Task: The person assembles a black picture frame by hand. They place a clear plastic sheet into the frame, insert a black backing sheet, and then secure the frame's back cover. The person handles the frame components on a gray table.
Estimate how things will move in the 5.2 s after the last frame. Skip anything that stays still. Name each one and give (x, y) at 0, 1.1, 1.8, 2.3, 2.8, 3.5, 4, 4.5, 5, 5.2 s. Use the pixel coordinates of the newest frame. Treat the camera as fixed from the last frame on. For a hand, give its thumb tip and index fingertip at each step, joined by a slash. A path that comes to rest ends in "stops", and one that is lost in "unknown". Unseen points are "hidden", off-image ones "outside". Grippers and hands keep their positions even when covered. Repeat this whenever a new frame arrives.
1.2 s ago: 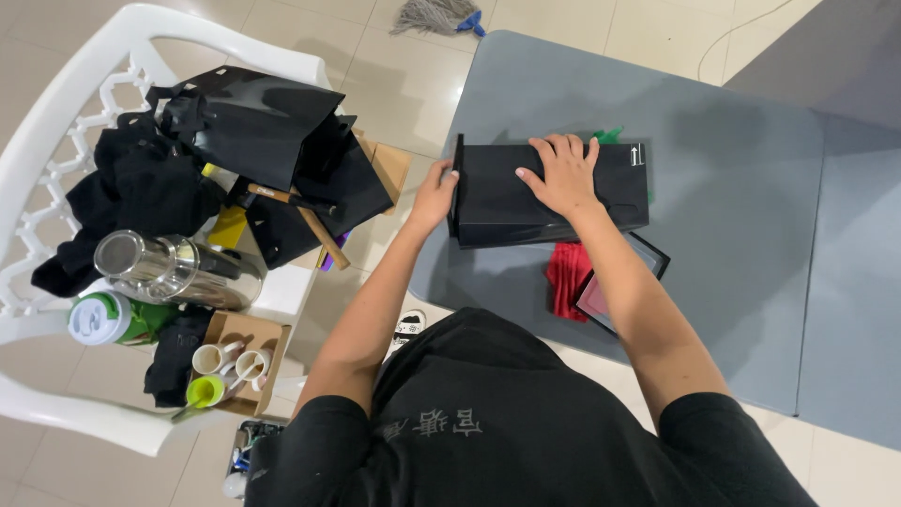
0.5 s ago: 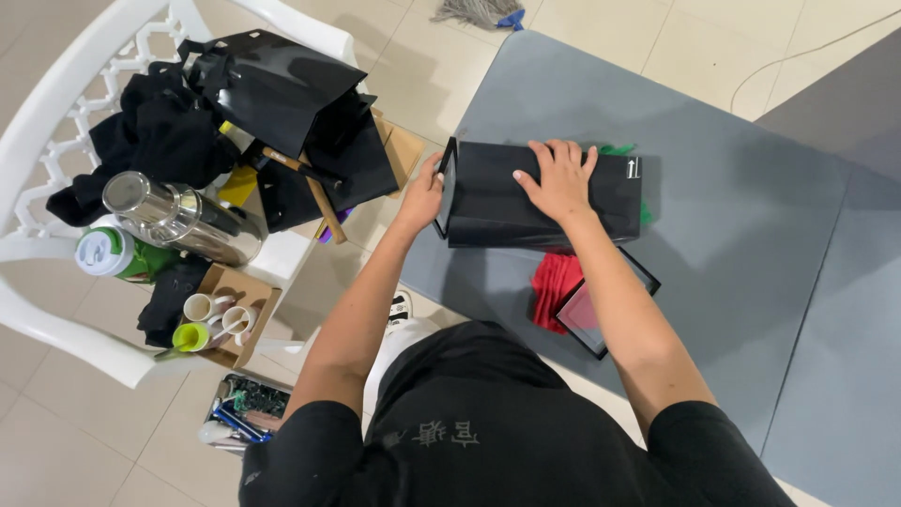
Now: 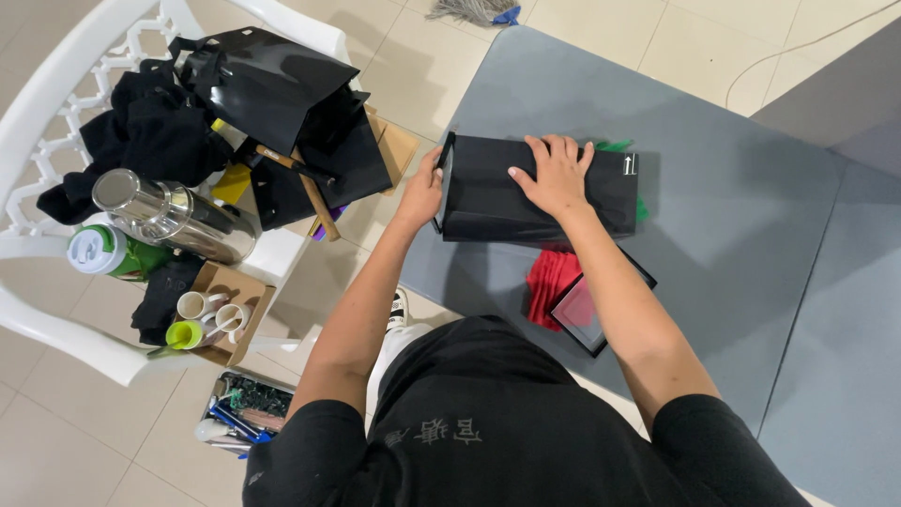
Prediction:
black plastic box with clear framed lid: (536, 189) (539, 191) (540, 194) (537, 194) (539, 190) (515, 190) (514, 203) (500, 170) (496, 164) (492, 165)
left hand: (439, 171)/(439, 146) (440, 169)/(443, 141) (448, 172)/(450, 148) (446, 171)/(447, 148) (448, 169)/(452, 152) (451, 151)/(460, 111) (468, 154)/(480, 111) (497, 165)/(516, 122) (527, 213)/(552, 201) (525, 215)/(550, 200)
right hand: (512, 173)/(530, 139) (514, 173)/(533, 139) (502, 196)/(516, 141) (512, 230)/(494, 168) (511, 225)/(495, 163) (524, 200)/(524, 125) (536, 203)/(540, 129) (537, 206)/(563, 128) (546, 231)/(582, 172) (589, 194)/(609, 151)

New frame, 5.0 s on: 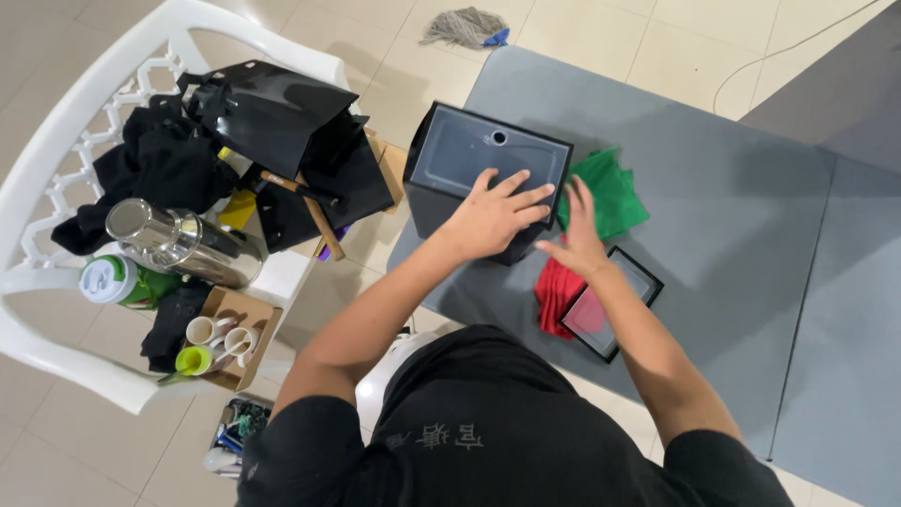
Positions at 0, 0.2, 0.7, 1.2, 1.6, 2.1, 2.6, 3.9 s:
black plastic box with clear framed lid: (486, 176) (483, 177) (486, 171) (481, 169) (479, 167) (467, 171) (473, 178) (476, 182)
left hand: (519, 223)/(542, 209) (517, 224)/(541, 209) (393, 177)/(397, 172) (409, 183)/(408, 163) (408, 178)/(412, 159) (417, 103)/(431, 93) (421, 157)/(433, 144) (433, 169)/(413, 154)
right hand: (539, 240)/(571, 181) (579, 202)/(597, 159) (536, 188)/(529, 163) (536, 187)/(530, 162) (536, 181)/(528, 158) (514, 171)/(517, 155) (522, 160)/(523, 139) (514, 121)/(542, 139)

